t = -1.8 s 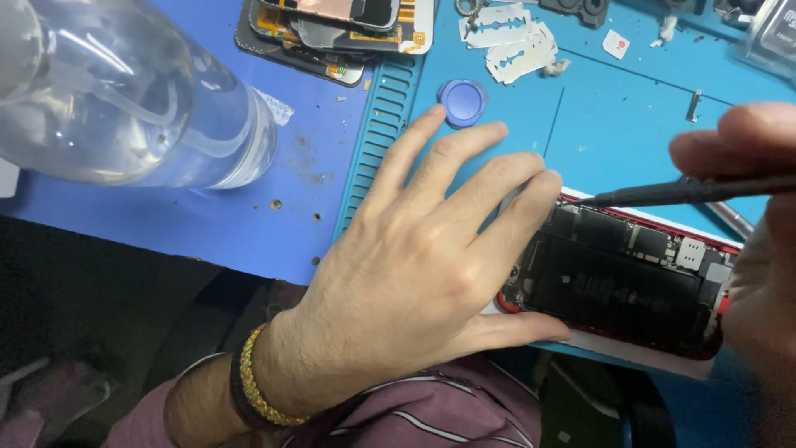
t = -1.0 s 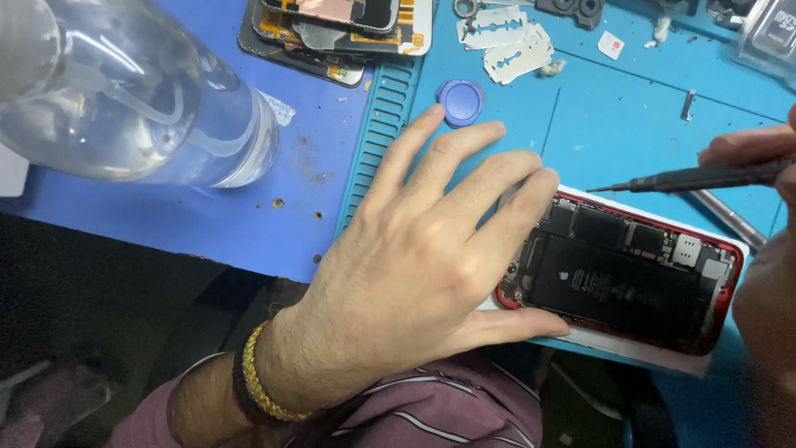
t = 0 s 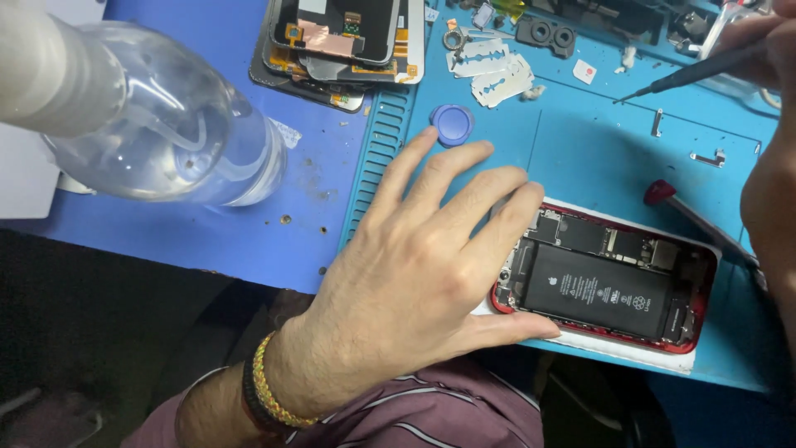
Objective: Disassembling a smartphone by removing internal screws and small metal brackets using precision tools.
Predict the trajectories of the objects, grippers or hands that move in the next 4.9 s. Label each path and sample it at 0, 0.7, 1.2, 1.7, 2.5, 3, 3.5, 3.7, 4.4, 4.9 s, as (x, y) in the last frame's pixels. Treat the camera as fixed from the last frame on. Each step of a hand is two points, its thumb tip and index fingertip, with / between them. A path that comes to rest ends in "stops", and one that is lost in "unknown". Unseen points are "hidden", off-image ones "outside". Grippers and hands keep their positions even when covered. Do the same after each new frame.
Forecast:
black screwdriver with grey cap: (709, 68) (702, 64) (723, 45) (704, 42) (766, 38) outside (743, 325) (740, 323) (750, 346) (750, 346)
left hand: (566, 337)/(528, 196) (567, 333)/(533, 195) (571, 330)/(533, 195) (567, 330)/(533, 191) (568, 330)/(535, 192) (570, 330)/(538, 195) (578, 327)/(545, 191) (577, 325)/(544, 191) (565, 323)/(544, 193) (569, 329)/(543, 192)
right hand: (785, 61)/(733, 43) (764, 40)/(707, 38) (678, 46)/(677, 40) (651, 54)/(688, 35) outside/(692, 41) (750, 236)/(757, 216) (723, 338)/(722, 335) (715, 331)/(710, 334) (767, 330)/(783, 300) (757, 309)/(775, 310)

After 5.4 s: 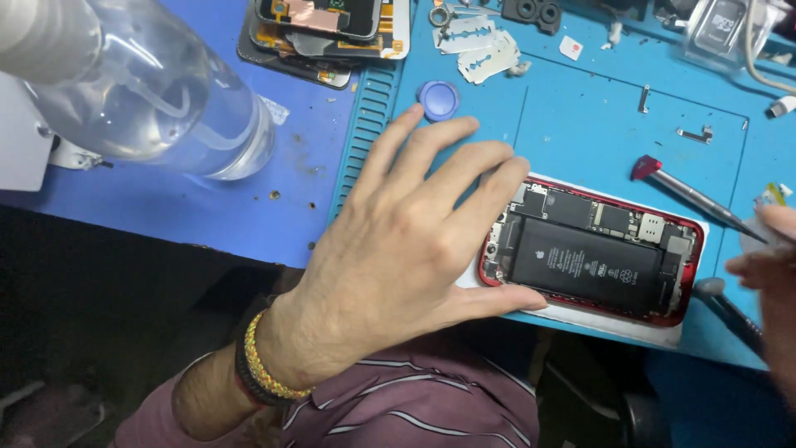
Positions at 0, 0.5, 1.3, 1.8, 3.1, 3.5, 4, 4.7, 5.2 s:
black curved tweezers: (774, 236) (582, 241) (586, 249) (580, 245) (585, 245) (590, 249) (589, 251) (658, 236) (676, 172)
black T-shaped metal bracket: (532, 203) (532, 203) (532, 203) (532, 203) (532, 203) (540, 207) (540, 208) (608, 188) (630, 123)
right hand: (728, 269)/(723, 219) (607, 253)/(599, 220) (599, 271)/(613, 245) (593, 269)/(604, 244) (598, 266)/(609, 253) (605, 270)/(615, 246) (607, 269)/(610, 255) (673, 264)/(673, 249) (696, 208)/(703, 173)

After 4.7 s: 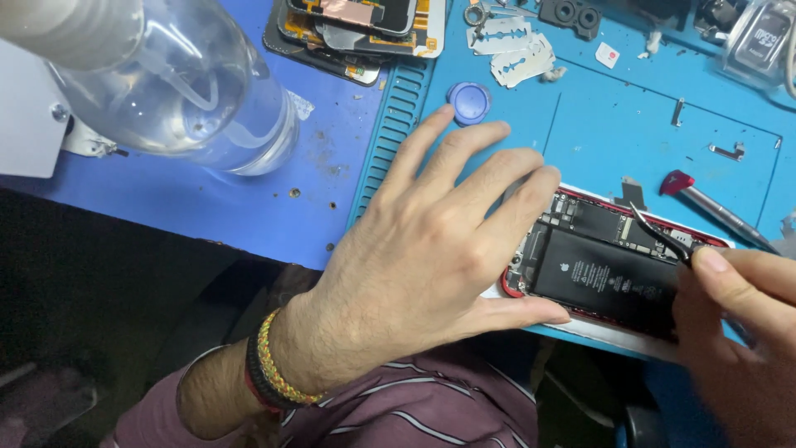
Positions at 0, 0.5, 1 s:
black curved tweezers: (678, 248) (702, 183) (688, 169)
black T-shaped metal bracket: (632, 197) (661, 131) (648, 122)
right hand: (691, 277)/(692, 261) (718, 221)/(730, 186) (701, 192)/(713, 172)

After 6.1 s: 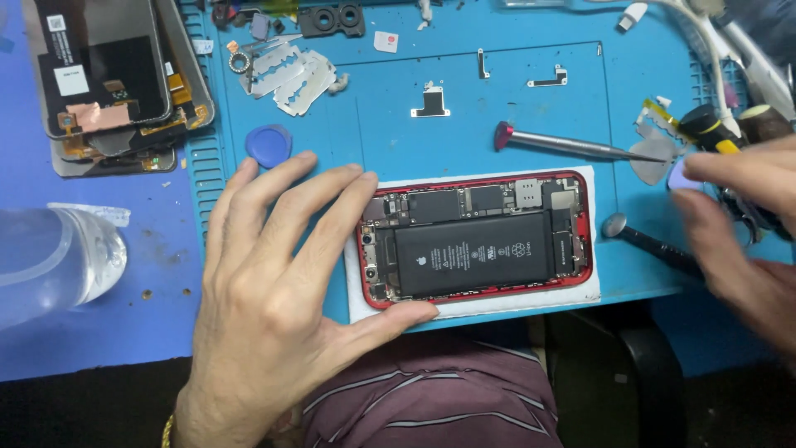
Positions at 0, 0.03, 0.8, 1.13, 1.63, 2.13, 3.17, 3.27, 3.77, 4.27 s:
black screwdriver with grey cap: (662, 251) (662, 251) (662, 251) (662, 251) (662, 251) (662, 251) (662, 251) (662, 251) (641, 234) outside
silver screwdriver with red cap: (571, 146) (571, 146) (705, 106) (766, 103) outside outside (767, 99) stops
left hand: (439, 304)/(367, 182) (438, 304)/(367, 183) (437, 307)/(370, 187) (436, 307)/(369, 187) (433, 305)/(370, 190) (433, 305)/(373, 189) (434, 310)/(364, 189) (435, 313)/(364, 193) (428, 331)/(355, 209) (430, 340)/(355, 223)
right hand: (692, 224)/(683, 181) (677, 212)/(674, 168) (745, 130)/(747, 65) (780, 141)/(785, 79) outside outside (787, 158)/outside (762, 181)/(769, 136) (646, 253)/(643, 221) outside

